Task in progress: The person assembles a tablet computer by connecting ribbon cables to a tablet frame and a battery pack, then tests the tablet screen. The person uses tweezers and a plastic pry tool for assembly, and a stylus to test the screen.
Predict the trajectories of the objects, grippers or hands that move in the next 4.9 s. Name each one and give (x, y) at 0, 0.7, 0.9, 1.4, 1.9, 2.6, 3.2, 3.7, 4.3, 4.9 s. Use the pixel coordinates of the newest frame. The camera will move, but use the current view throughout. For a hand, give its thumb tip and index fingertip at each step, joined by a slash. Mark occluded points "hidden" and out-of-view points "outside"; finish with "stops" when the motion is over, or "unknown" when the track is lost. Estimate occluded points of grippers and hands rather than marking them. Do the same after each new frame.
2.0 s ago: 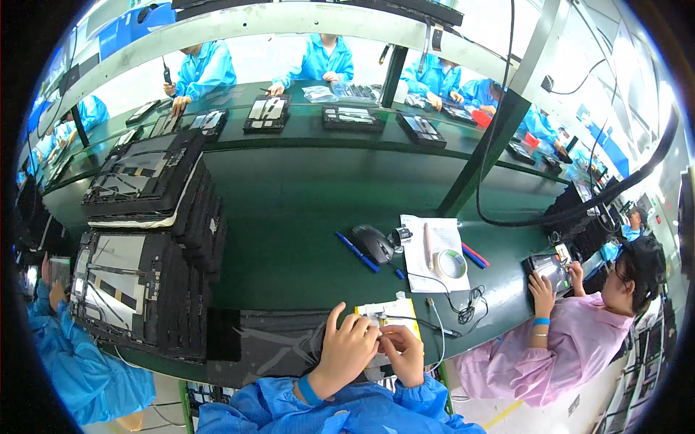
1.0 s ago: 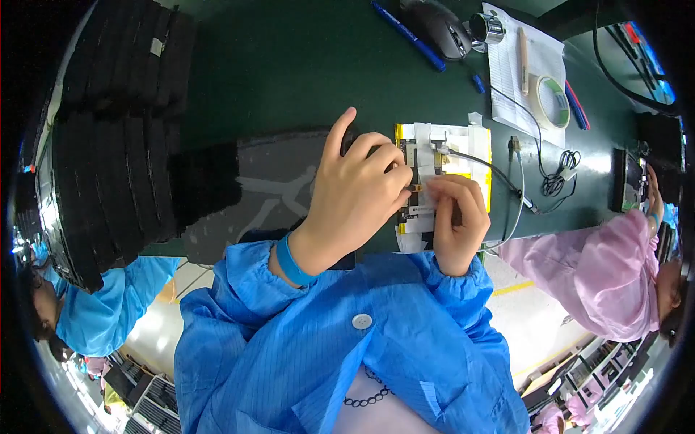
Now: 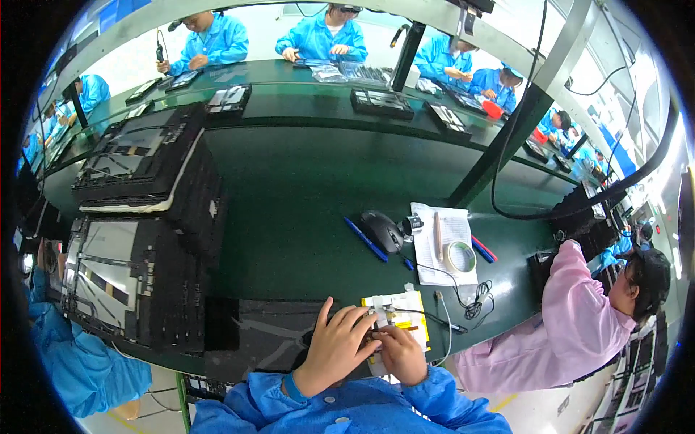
left hand: (372, 342)/(371, 320) (242, 356)/(220, 326) (244, 357)/(217, 327) (224, 369)/(205, 348) (220, 369)/(202, 348) (238, 379)/(218, 357) (263, 379)/(265, 362) (240, 373)/(215, 330) (222, 304)/(221, 290) (215, 367)/(216, 352)
right hand: (383, 349)/(376, 336) (417, 305)/(406, 295) (417, 311)/(406, 300) (417, 313)/(403, 299) (419, 310)/(404, 296) (417, 305)/(404, 295) (413, 332)/(405, 322) (354, 378)/(339, 370) (350, 365)/(332, 357) (367, 341)/(361, 330)

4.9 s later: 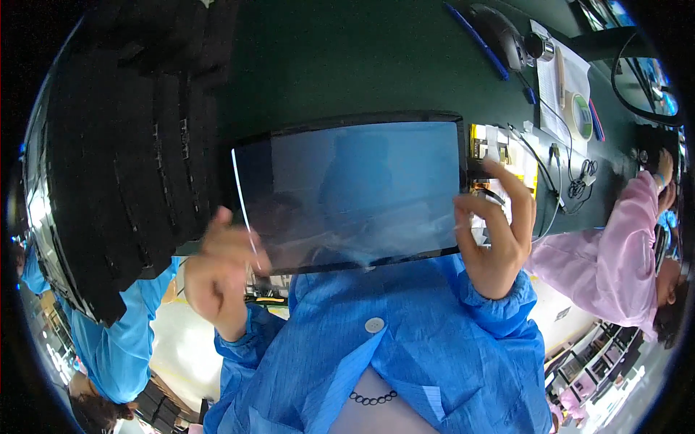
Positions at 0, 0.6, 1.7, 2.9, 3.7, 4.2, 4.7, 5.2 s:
clear protective film: (353, 201) (357, 231) (379, 248) (444, 205) (420, 228) (366, 226) (346, 198) (359, 187)
white charging cable: (559, 195) (559, 195) (559, 195) (559, 195) (559, 195) (559, 195) (559, 195) (552, 213)
left hand: (238, 280)/(236, 251) (189, 294)/(188, 199) (349, 319)/(341, 303) (278, 236)/(227, 191) (398, 375)/(377, 262) (265, 239)/(278, 223) (320, 266)/(221, 215) (359, 233)/(361, 207)
right hand: (473, 207)/(474, 192) (429, 244)/(440, 248) (450, 245)/(450, 251) (493, 199)/(486, 205) (417, 228)/(422, 215) (462, 162)/(455, 150) (358, 366)/(337, 289) (559, 200)/(564, 193)

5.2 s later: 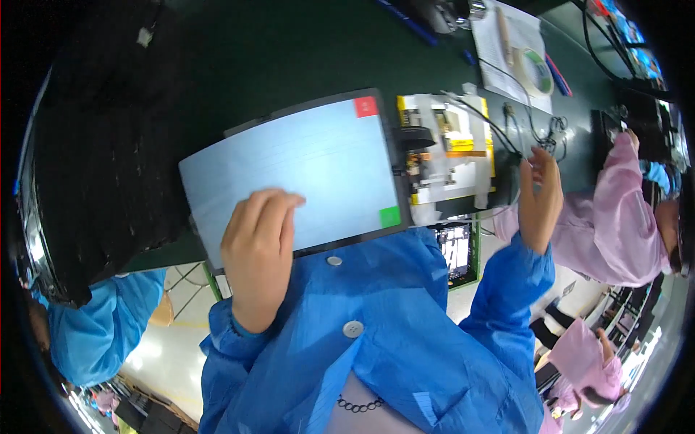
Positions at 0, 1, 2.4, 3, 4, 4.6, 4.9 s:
tablet screen panel: (295, 179) (289, 201) (295, 202) (284, 201) hidden (286, 196) (291, 199)
clear protective film: (295, 179) (296, 199) (294, 203) (288, 199) hidden (290, 194) (295, 198)
black USB adapter cable: (494, 128) (494, 128) (461, 200) (488, 193) (492, 196) (492, 196) (498, 197)
white charging cable: (517, 174) (469, 194) hidden hidden hidden hidden hidden
left hand: (299, 225)/(296, 198) (370, 206)/(370, 112) (221, 263)/(217, 235) (203, 224)/(174, 182) unknown
right hand: (526, 162)/(532, 153) (426, 206)/(420, 196) (472, 200)/(459, 184) (430, 206)/(432, 202) (428, 204)/(434, 201) (430, 203)/(434, 199) (432, 213)/(438, 210)

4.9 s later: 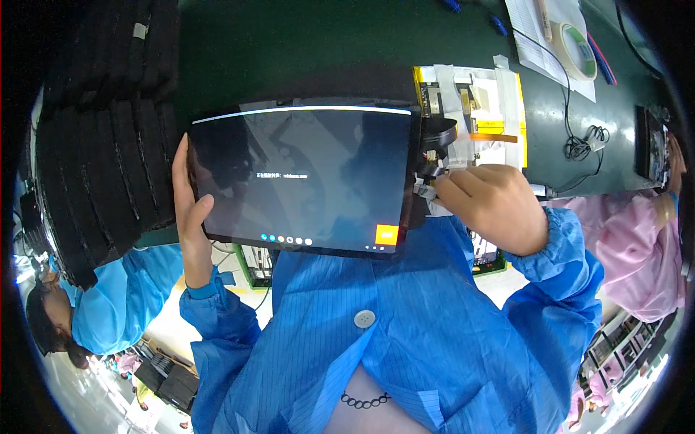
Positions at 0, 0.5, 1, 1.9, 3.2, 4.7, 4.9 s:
tablet screen panel: (304, 177) (303, 174) (301, 178) (326, 155) (298, 163) (284, 173) (288, 169)
clear protective film: (304, 177) (303, 174) (301, 178) (326, 155) (292, 164) (284, 173) (288, 169)
black USB adapter cable: (527, 190) (530, 187) (530, 196) (465, 193) (426, 179) (502, 202) (507, 196)
left hand: (211, 199)/(186, 137) (215, 198)/(187, 133) (216, 198)/(191, 140) (410, 236)/(422, 218) (397, 173)/(367, 60) (195, 234)/(179, 220) (199, 228)/(182, 214)
right hand: (452, 201)/(457, 197) (444, 200)/(450, 194) (442, 208)/(453, 206) outside (435, 192)/(445, 183) (422, 201)/(439, 201) (416, 201)/(434, 200)

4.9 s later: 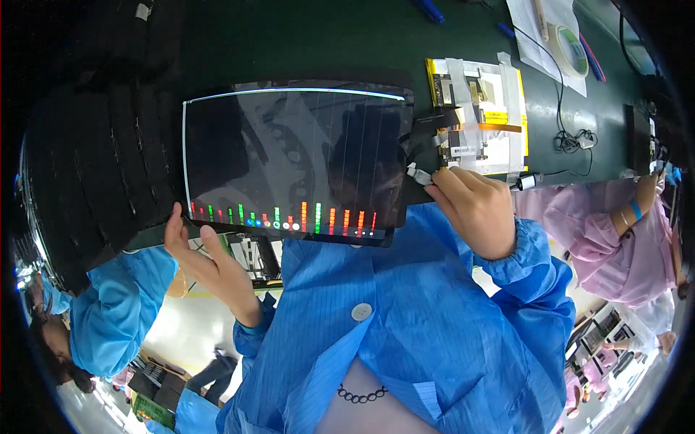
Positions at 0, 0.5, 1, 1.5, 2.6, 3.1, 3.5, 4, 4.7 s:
clear protective film: (298, 159) (299, 166) (295, 171) (293, 157) (282, 163) (276, 167) (291, 166) stops
black USB adapter cable: (515, 184) (515, 158) (520, 151) (466, 176) (467, 168) (525, 144) (538, 108) stops
left hand: (197, 226)/(178, 212) (192, 225)/(181, 198) (184, 230)/(186, 205) (189, 250)/(183, 230) (417, 196)/(368, 64) (393, 180)/(365, 74) (266, 149)/(214, 81) (256, 256)/(269, 235) (229, 168)/(177, 144)
right hand: (425, 191)/(443, 189) (438, 185)/(444, 176) (448, 188)/(461, 175) outside (462, 161)/(480, 159) (452, 175)/(452, 168) (616, 104)/(611, 95) (498, 216)/(478, 218) (563, 236)/(563, 226)

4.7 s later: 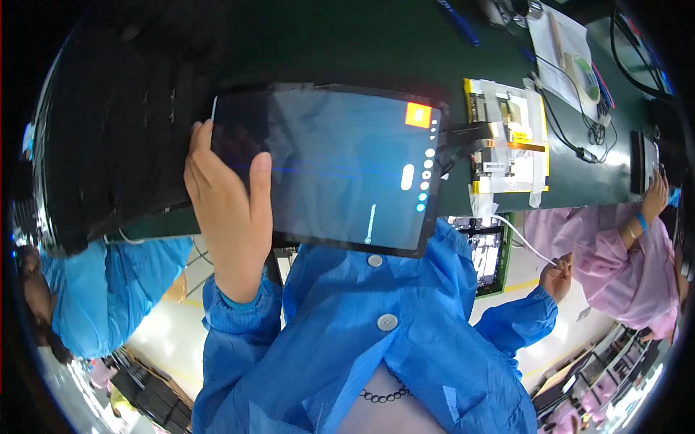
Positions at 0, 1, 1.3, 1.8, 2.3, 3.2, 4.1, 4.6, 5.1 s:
tablet screen panel: (326, 168) (323, 180) (329, 182) (327, 171) (330, 173) (342, 171) (328, 154) stops
clear protective film: (326, 168) (322, 181) (327, 183) (309, 168) (310, 170) (351, 170) (321, 131) stops
white charging cable: (523, 241) (539, 175) (544, 183) (544, 189) (542, 188) (613, 194) hidden hidden hidden
left hand: (268, 155)/(213, 122) (230, 145)/(203, 121) (246, 142)/(200, 113) (426, 200)/(416, 77) (421, 200)/(416, 89) (399, 228)/(395, 95) (442, 214)/(468, 157) (476, 133)/(478, 129) (489, 152)/(488, 146)
right hand: (572, 261)/(572, 251) (458, 213)/(472, 202) (454, 213)/(473, 206) (456, 201)/(467, 195) (465, 208)/(464, 200) (602, 201)/(596, 207) (472, 114)/(468, 115) (504, 165)/(494, 145) (502, 167)/(497, 155)

